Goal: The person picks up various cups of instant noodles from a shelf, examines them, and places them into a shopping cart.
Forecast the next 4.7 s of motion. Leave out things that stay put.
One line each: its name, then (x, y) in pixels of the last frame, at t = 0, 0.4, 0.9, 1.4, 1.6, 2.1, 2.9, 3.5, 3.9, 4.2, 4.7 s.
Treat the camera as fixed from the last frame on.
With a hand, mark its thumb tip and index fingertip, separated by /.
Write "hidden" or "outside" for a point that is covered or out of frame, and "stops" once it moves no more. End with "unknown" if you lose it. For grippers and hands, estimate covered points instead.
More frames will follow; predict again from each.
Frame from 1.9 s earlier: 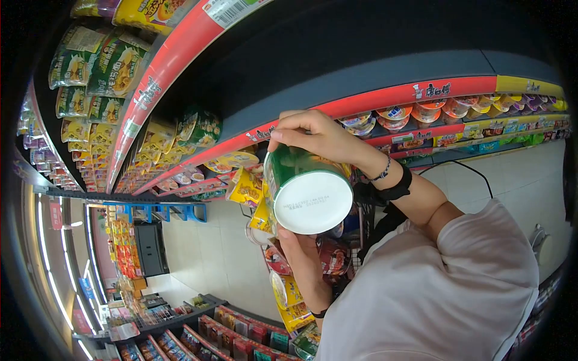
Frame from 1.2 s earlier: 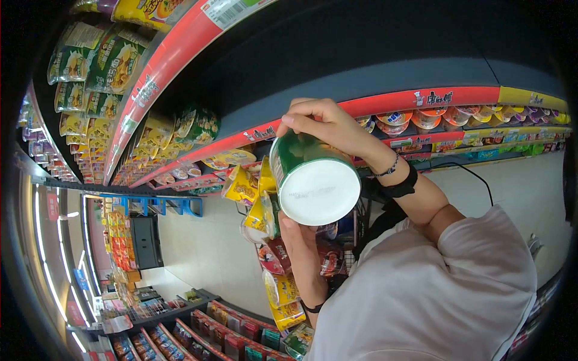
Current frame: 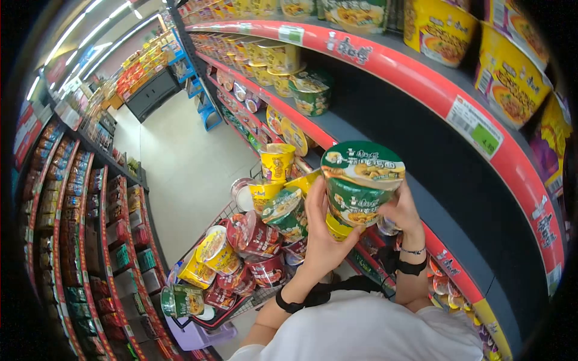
green noodle cup: (361, 183) (329, 109) (304, 67) stops
green noodle cup: (287, 213) (287, 213) (287, 213) (287, 213) (287, 213) (297, 190) (355, 106) (350, 112) stops
left hand: (358, 226)/(321, 180) (316, 150)/(290, 107) (293, 93)/(280, 62) (293, 108)/(283, 88) (277, 129)/(267, 108) (273, 191)/(261, 172) (354, 135)/(326, 106) (340, 136)/(324, 114) (313, 193)/(293, 165) (194, 263)/(171, 268) (191, 298)/(170, 310)
right hand: (375, 209)/(382, 165) (333, 142)/(355, 103) (314, 74)/(327, 60) (320, 85)/(341, 67) (292, 186)/(285, 160) (307, 184)/(302, 167) (369, 116)/(379, 104) (365, 124)/(371, 115) (310, 166)/(309, 154) (241, 249)/(234, 241) (232, 275)/(226, 271)

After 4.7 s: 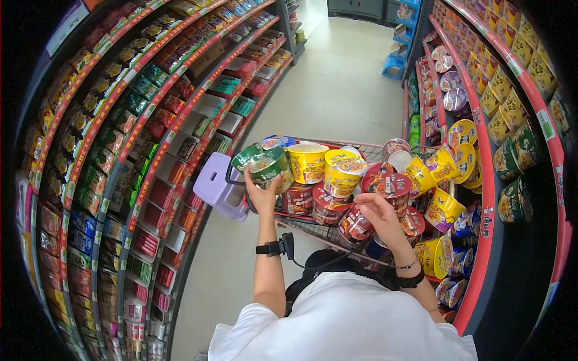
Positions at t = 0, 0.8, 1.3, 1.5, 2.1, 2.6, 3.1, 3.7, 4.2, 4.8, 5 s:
green noodle cup: (269, 168) (425, 183) (499, 241) (521, 246) (537, 196) stops
green noodle cup: (246, 158) (246, 158) (246, 158) (246, 158) (246, 158) (246, 158) (246, 158) (253, 162) (290, 153) (504, 253) (514, 258)
left hand: (280, 178)/(247, 166) (415, 210)/(410, 156) (484, 244)/(499, 217) (504, 243)/(520, 220) (509, 212)/(523, 189) (497, 228)/(512, 202) (351, 194)/(344, 174) (264, 166)/(239, 171) (300, 180)/(267, 142) (479, 274)/(497, 225) (495, 271)/(511, 235)
right hand: (362, 208)/(358, 199) (416, 218)/(454, 191) (495, 260)/(500, 250) (510, 261)/(523, 262) (526, 198)/(543, 216) (522, 215)/(534, 224) (362, 212)/(367, 197) (306, 200)/(308, 191) (318, 196)/(332, 177) (481, 269)/(505, 272) (499, 268)/(514, 275)

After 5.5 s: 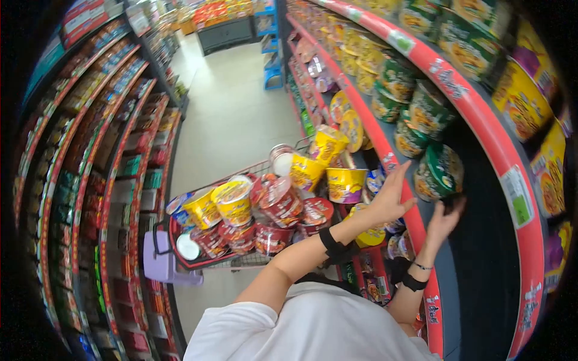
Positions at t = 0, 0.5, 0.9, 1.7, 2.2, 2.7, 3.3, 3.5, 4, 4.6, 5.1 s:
green noodle cup: (439, 172) (439, 172) (439, 172) (439, 172) (439, 172) (439, 172) (439, 172) (439, 172) (439, 172) (451, 167) (460, 158)
yellow noodle cup: (204, 208) (204, 208) (204, 208) (181, 203) (225, 213) (375, 235) (459, 236) (458, 229) (460, 224) (459, 221) (460, 217)
left hand: (412, 201)/(405, 161) (288, 193)/(274, 174) (204, 242)/(185, 240) (184, 207)/(169, 201) (203, 203)/(209, 185) (359, 264)/(350, 204) (439, 263)/(448, 215) (441, 252)/(447, 203) (442, 245)/(446, 200) (448, 182)/(433, 164) (459, 155)/(465, 164)
right hand: (441, 198)/(462, 193) (328, 197)/(336, 180) (251, 261)/(243, 245) (211, 238)/(210, 223) (245, 223)/(260, 194) (385, 260)/(411, 228) (442, 266)/(471, 252) (445, 254)/(468, 245) (444, 248)/(470, 246) (445, 248)/(471, 243) (445, 250)/(471, 241)

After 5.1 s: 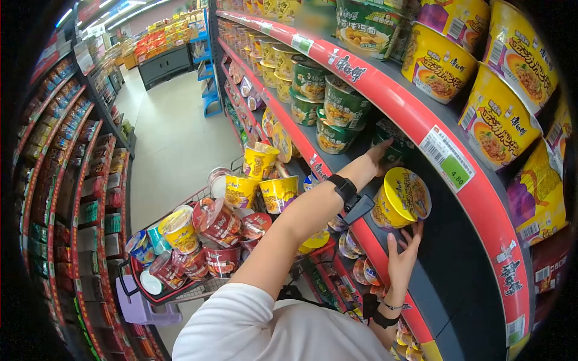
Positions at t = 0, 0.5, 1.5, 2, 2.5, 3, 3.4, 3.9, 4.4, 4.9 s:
green noodle cup: (392, 142) (375, 129) (374, 126) (374, 126) (374, 126) (374, 126) (374, 126) hidden hidden hidden
yellow noodle cup: (401, 199) (401, 199) (369, 162) (362, 171) stops
yellow noodle cup: (314, 239) (314, 239) (314, 239) (314, 239) (306, 231) (315, 238) (319, 234) (385, 155) (383, 143) (383, 143)
left hand: (390, 139)/(399, 147) (375, 116)/(381, 126) (339, 166)/(343, 152) (334, 205)/(330, 183) (294, 243)/(289, 215) (294, 220)/(290, 206) (293, 231)/(283, 214) (364, 173)/(352, 133) (352, 160)/(353, 135) (345, 173)/(343, 147)
right hand: (392, 235)/(420, 219) (392, 236)/(421, 219) (370, 196)/(383, 180) (375, 196)/(392, 184) (329, 229)/(330, 224) (315, 251)/(335, 228) (319, 260)/(344, 221) (376, 182)/(413, 158) (373, 164)/(407, 149) (376, 164)/(407, 154)

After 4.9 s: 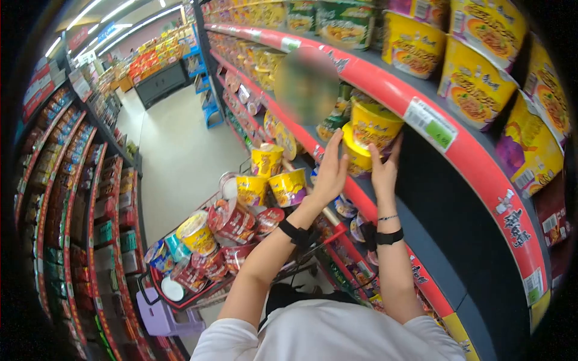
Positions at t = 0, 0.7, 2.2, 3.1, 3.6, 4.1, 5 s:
yellow noodle cup: (288, 188) (288, 188) (413, 177) (407, 178) (405, 180) (398, 186) (398, 186)
yellow noodle cup: (266, 161) (266, 161) (266, 161) (266, 161) (266, 161) (266, 161) (284, 166)
left hand: (346, 156)/(340, 133) (293, 195)/(281, 183) (381, 208)/(386, 174) (376, 214)/(379, 179) (374, 211)/(374, 175) (313, 171)/(299, 151) (256, 154)/(263, 151)
right hand: (372, 145)/(400, 133) (302, 206)/(318, 182) (398, 203)/(439, 187) (394, 202)/(439, 186) (395, 204)/(438, 187) (415, 212)/(443, 210) (315, 197)/(325, 182)

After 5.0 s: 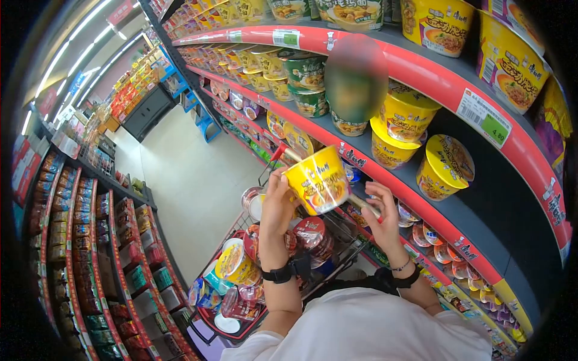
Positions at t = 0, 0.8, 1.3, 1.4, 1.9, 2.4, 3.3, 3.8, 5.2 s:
yellow noodle cup: (318, 180) (468, 183) (462, 153) stops
yellow noodle cup: (280, 203) (280, 203) (280, 203) (280, 203) (280, 203) (279, 200) (358, 212) (447, 228) (489, 205)
left hand: (283, 176)/(289, 170) (437, 222)/(426, 164) (449, 172)/(436, 131) (451, 173)/(438, 132) (402, 182)/(394, 160) (292, 197)/(278, 187) (328, 195)/(319, 181) (412, 262)/(418, 207) (457, 216)/(462, 195)
right hand: (362, 208)/(369, 188) (442, 224)/(481, 192) (455, 175)/(482, 157) (454, 175)/(478, 157) (481, 183)/(487, 167) (425, 230)/(442, 210) (378, 218)/(382, 191) (461, 261)/(466, 214) (485, 227)/(512, 213)

